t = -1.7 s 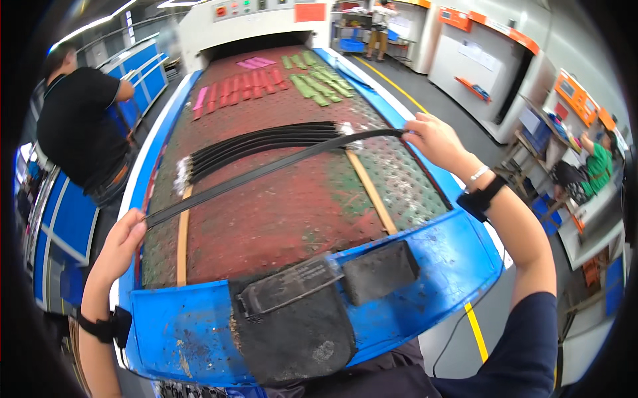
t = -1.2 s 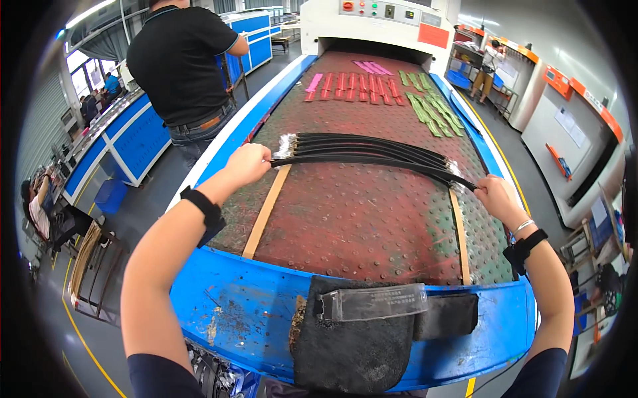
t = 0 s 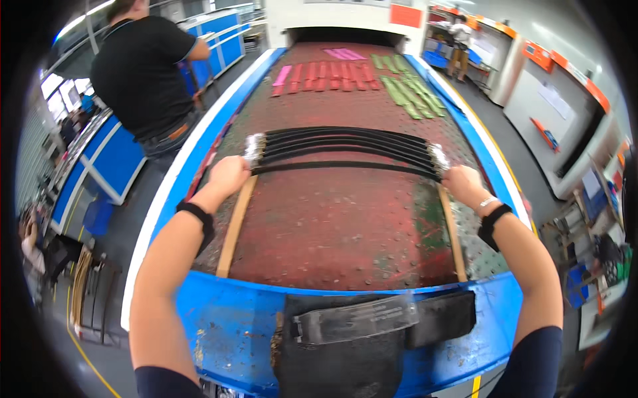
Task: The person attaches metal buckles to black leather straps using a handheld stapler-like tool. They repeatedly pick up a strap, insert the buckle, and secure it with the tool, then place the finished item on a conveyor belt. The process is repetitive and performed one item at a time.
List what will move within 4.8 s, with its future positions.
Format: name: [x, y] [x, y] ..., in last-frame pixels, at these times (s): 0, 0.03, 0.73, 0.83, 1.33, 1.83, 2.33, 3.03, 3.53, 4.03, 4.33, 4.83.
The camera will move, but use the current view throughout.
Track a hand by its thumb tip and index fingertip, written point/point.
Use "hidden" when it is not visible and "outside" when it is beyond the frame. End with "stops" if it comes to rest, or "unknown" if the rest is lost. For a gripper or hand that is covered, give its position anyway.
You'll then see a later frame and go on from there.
small black cloth pad: [443, 318] [443, 318] [443, 318] [443, 318] [443, 318] [430, 317] [434, 366] [438, 356] [432, 366] stops
left hand: [246, 173]/[245, 173] [246, 173]/[246, 174] [250, 173]/[247, 172] [247, 172]/[243, 170] [224, 178]/[220, 168] [196, 318]/[194, 297] outside/[235, 390] [172, 387]/[169, 382] [189, 389]/[183, 386] outside outside outside
right hand: [448, 183]/[451, 185] [447, 184]/[451, 185] [448, 185]/[453, 185] [447, 184]/[454, 184] [459, 320]/[465, 310] [443, 336]/[446, 333] [433, 389]/[437, 374] [460, 353]/[467, 332] [449, 365]/[458, 345] outside outside [557, 343]/[550, 339]

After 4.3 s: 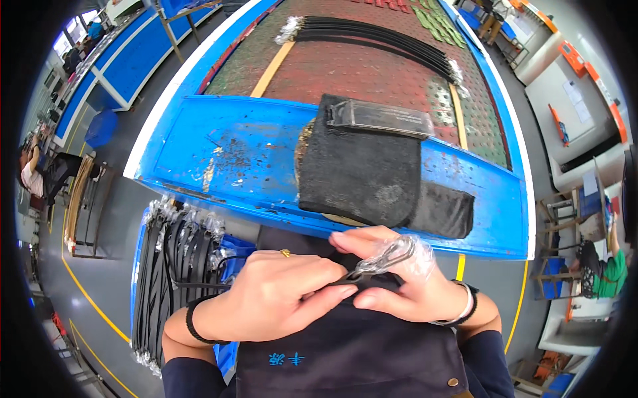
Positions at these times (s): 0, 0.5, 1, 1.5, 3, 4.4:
black leather strap with wrapped buckles: [204, 286] [415, 285] [437, 296] [418, 271] [430, 248] [431, 301]
clear plastic handheld tool: [380, 118] [380, 118] [380, 118] [380, 118] [483, 174] [465, 259]
left hand: [341, 290]/[334, 280] [273, 319]/[276, 308] [309, 283]/[317, 259] [361, 288]/[354, 269] [293, 269]/[307, 262] [321, 276]/[336, 270]
right hand: [356, 299]/[344, 245] [556, 225]/[550, 215] [555, 223]/[547, 205] [408, 287]/[406, 246] [540, 189]/[517, 149] [511, 290]/[533, 220]

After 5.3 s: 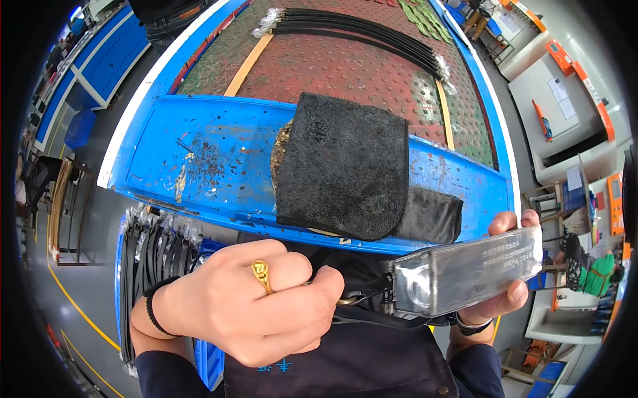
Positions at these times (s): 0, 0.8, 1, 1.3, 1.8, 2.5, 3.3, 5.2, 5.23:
black leather strap with wrapped buckles: [424, 321] [460, 223] [474, 141] [475, 148] [500, 188] [484, 210] [438, 366] [438, 344] [438, 344]
clear plastic handheld tool: [465, 273] [373, 129] stops
left hand: [322, 315]/[309, 301] [202, 305]/[206, 282] [227, 283]/[234, 261] [284, 272]/[294, 251] [311, 289]/[326, 277] [309, 287]/[319, 284] [286, 304]/[321, 301] stops
right hand: [522, 284]/[522, 211] [414, 151]/[433, 123] [427, 217]/[430, 198] [471, 284]/[457, 263] [358, 332]/[360, 293] [437, 354]/[427, 294] [402, 332]/[381, 299] [401, 328]/[381, 285] [402, 328]/[381, 286]

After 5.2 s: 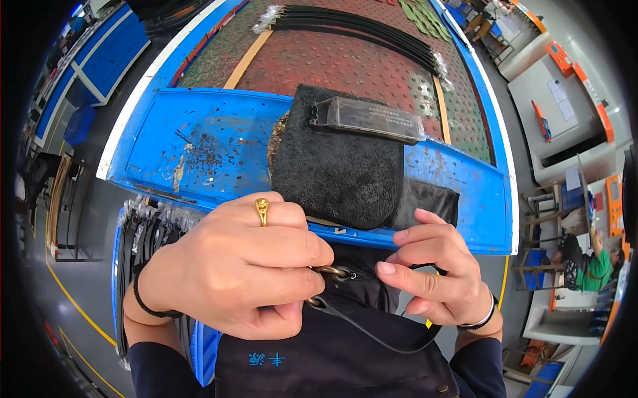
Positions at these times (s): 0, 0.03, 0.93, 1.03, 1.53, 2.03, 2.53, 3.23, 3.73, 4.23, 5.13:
black leather strap with wrapped buckles: [435, 331] [435, 331] [466, 278] [462, 276] [449, 330] [439, 54] outside [222, 8] [413, 79] [429, 122] [408, 106]
clear plastic handheld tool: [369, 119] [369, 119] [369, 119] [369, 119] [369, 119] [369, 119] [369, 119] [396, 132] [479, 217] [455, 233] [459, 238]
left hand: [280, 286]/[312, 290] [280, 286]/[312, 290] [290, 294]/[300, 289] [291, 294]/[305, 287] [324, 297]/[323, 294] [182, 203]/[203, 199] [154, 186]/[173, 183] [192, 193]/[186, 176] [285, 220]/[292, 206] [302, 238]/[309, 232] [291, 239]/[299, 224]
right hand: [396, 316]/[375, 271] [397, 316]/[375, 271] [427, 231]/[434, 207] [437, 230]/[440, 207] [402, 331]/[386, 295] [424, 230]/[428, 202] [443, 191]/[445, 158] [435, 161]/[446, 128] [543, 258]/[548, 173] [519, 270]/[532, 178] [522, 278]/[538, 185]

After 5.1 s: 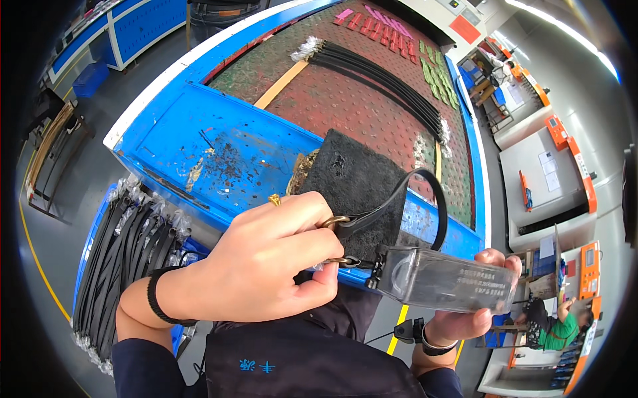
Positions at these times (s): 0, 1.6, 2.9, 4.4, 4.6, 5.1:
black leather strap with wrapped buckles: [434, 181] [351, 56] [487, 111] [457, 215] [457, 186] [459, 197]
clear plastic handheld tool: [446, 281] [377, 183] stops
left hand: [318, 263]/[332, 252] [203, 193]/[198, 191] [324, 285]/[332, 285] [325, 299]/[330, 291] [316, 285]/[321, 277] [328, 294]/[336, 282]
right hand: [492, 312]/[510, 249] [410, 213]/[432, 190] [348, 335]/[358, 292] [396, 340]/[393, 309] [438, 327]/[431, 303] [438, 319]/[422, 285]

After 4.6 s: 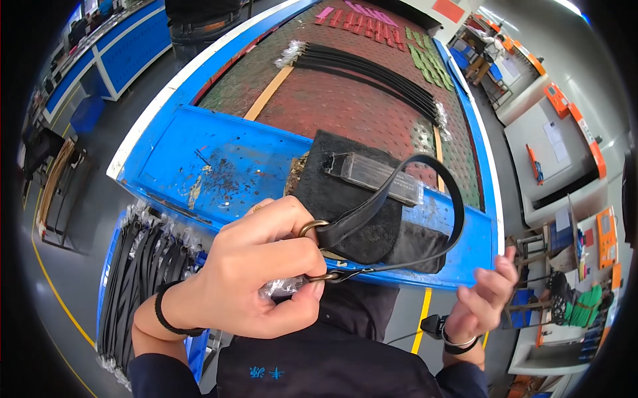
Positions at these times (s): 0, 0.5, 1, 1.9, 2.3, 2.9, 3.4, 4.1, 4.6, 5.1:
black leather strap with wrapped buckles: [444, 171] [451, 182] [452, 185] [472, 149] [499, 147] [542, 206] [540, 244] [433, 206] [438, 248] [418, 276]
clear plastic handheld tool: [375, 178] [375, 178] [375, 178] [375, 178] [375, 178] [375, 178] [375, 178] [375, 178] [375, 178] [393, 178]
left hand: [311, 285]/[312, 277] [325, 293]/[331, 281] [326, 300]/[339, 291] [317, 298]/[317, 297] [323, 281]/[327, 274] [358, 214]/[363, 244] [348, 262]/[348, 215] [289, 272]/[295, 262] [214, 277]/[215, 263] [272, 299]/[281, 295]
right hand: [447, 319]/[439, 294] [443, 312]/[426, 277] [407, 322]/[388, 282] [472, 295]/[461, 259] [416, 271]/[422, 253] [440, 274]/[454, 251] [449, 275]/[455, 254] [438, 282]/[446, 240] [429, 229]/[441, 198] [419, 207]/[434, 175]

